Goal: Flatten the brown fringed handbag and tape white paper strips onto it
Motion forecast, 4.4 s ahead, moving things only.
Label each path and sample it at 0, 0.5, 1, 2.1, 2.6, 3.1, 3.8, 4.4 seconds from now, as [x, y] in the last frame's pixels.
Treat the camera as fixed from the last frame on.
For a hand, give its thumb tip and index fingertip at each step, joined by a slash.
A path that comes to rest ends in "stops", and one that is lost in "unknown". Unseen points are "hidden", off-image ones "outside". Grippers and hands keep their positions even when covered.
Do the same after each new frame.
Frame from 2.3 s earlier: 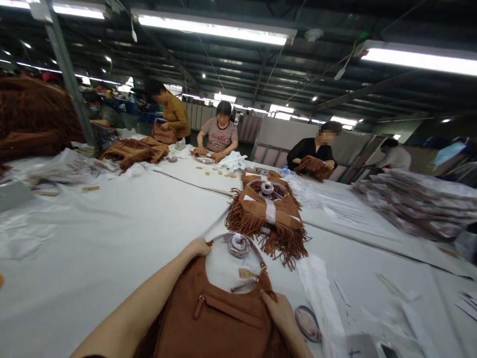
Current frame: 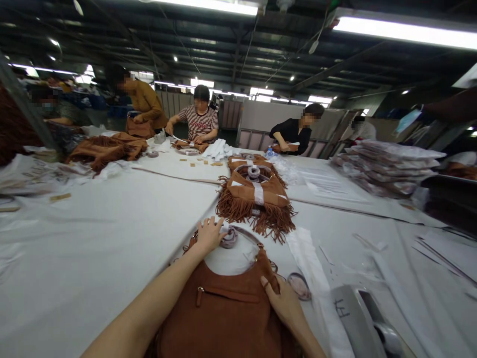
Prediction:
brown fringed handbag: [221, 310] [224, 311] hidden [218, 327] [222, 317] [222, 319] [221, 318] [221, 323]
right hand: [264, 276]/[265, 276] [271, 274]/[267, 281] [305, 310]/[310, 297] outside outside outside outside outside

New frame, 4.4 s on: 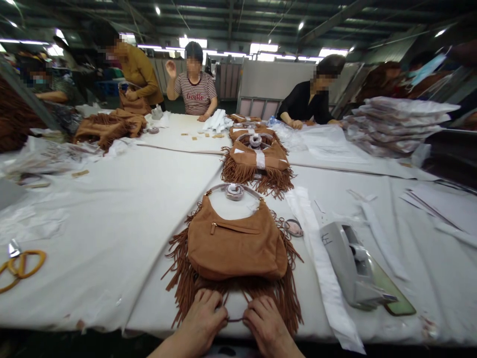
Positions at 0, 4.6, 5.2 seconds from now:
white paper strip: hidden [255, 295] [252, 305]
left hand: [222, 318]/[223, 317] [242, 347]/[248, 341] [208, 295]/[202, 279]
right hand: [250, 315]/[246, 320] [241, 308]/[244, 329] [262, 318]/[247, 299]

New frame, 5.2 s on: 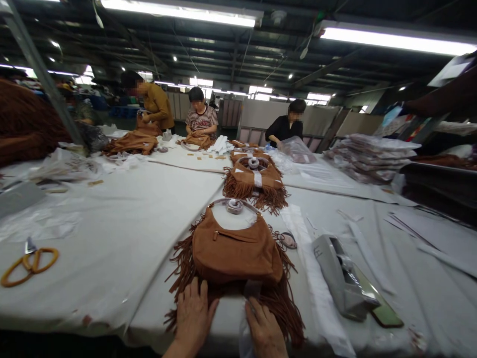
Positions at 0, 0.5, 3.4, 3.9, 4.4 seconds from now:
white paper strip: [250, 308] [246, 299] hidden [238, 298] [235, 314]
right hand: [259, 320]/[245, 303] [248, 315]/[238, 298] unknown

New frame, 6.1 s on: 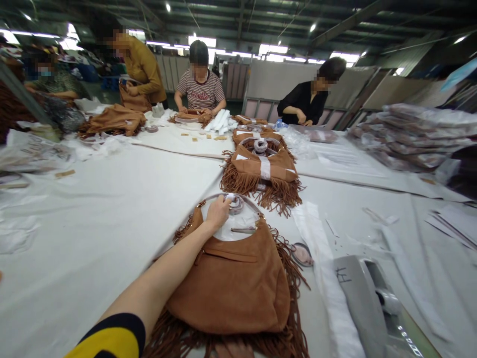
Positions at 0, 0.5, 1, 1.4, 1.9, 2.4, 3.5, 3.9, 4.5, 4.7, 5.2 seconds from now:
brown fringed handbag: [233, 280] [233, 282] [231, 282] [225, 281] [222, 280] [223, 295] [225, 279] [228, 278] [230, 276] stops
white paper strip: hidden hidden outside outside outside [218, 352] stops
left hand: [230, 205]/[230, 204] [247, 218]/[250, 218] [245, 227]/[254, 218] outside/[187, 348] [181, 350]/[193, 343] outside [175, 255]/[176, 263] [187, 258]/[192, 259] [180, 260]/[175, 270] [179, 259]/[171, 274] [177, 259]/[177, 270]

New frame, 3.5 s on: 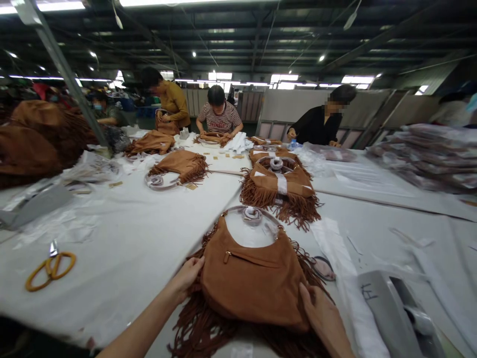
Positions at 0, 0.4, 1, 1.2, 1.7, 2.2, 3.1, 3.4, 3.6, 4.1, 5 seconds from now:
left hand: [208, 253]/[207, 262] [217, 258]/[220, 260] [210, 259]/[205, 269] [208, 260]/[202, 271] [210, 256]/[208, 267] [213, 261]/[211, 269] [207, 271]/[203, 280] [206, 271]/[203, 277] [205, 270]/[202, 274] [205, 270]/[204, 273] [221, 289]/[219, 269]
right hand: [302, 284]/[305, 291] [300, 278]/[304, 287] [307, 283]/[313, 292] [306, 281]/[312, 291] [304, 280]/[310, 290] [308, 288]/[315, 314] [311, 298]/[313, 312] [324, 313]/[311, 299] [317, 308]/[313, 302] [314, 301]/[317, 314] [294, 318]/[291, 304]

